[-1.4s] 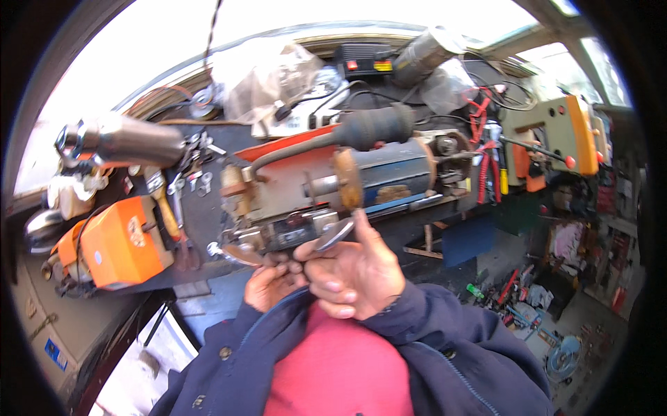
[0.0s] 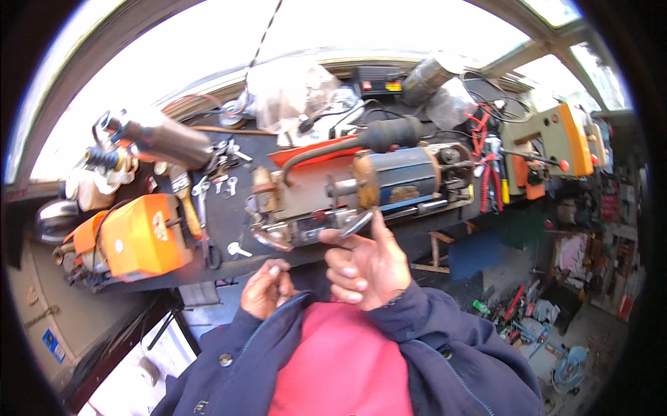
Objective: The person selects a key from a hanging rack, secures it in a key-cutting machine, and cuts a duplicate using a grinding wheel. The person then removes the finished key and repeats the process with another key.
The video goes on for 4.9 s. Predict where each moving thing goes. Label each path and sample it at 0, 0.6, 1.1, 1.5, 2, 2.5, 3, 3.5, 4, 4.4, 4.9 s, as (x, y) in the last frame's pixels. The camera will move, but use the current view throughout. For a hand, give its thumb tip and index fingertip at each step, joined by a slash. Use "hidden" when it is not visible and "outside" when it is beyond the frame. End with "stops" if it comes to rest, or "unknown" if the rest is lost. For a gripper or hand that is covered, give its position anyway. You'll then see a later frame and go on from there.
metal clamp handle of the key-cutting machine: (356, 224) (348, 223) (352, 221) (353, 219) (346, 220) (344, 220) (342, 219) (342, 220) (341, 221) (340, 221) (349, 222)
left hand: (273, 268)/(286, 264) (261, 261)/(274, 258) (264, 264)/(275, 260) (267, 263)/(279, 261) (261, 261)/(274, 258) (257, 261)/(270, 258) (255, 259)/(268, 258) (255, 256)/(267, 254) (254, 256)/(267, 254) (256, 259)/(267, 257) (263, 260)/(274, 257)
right hand: (383, 210)/(321, 236) (377, 212)/(314, 228) (381, 215)/(319, 229) (384, 214)/(322, 227) (379, 213)/(319, 229) (376, 214)/(315, 227) (374, 213)/(315, 226) (374, 211)/(312, 226) (373, 211)/(310, 227) (375, 212)/(310, 227) (381, 212)/(319, 227)

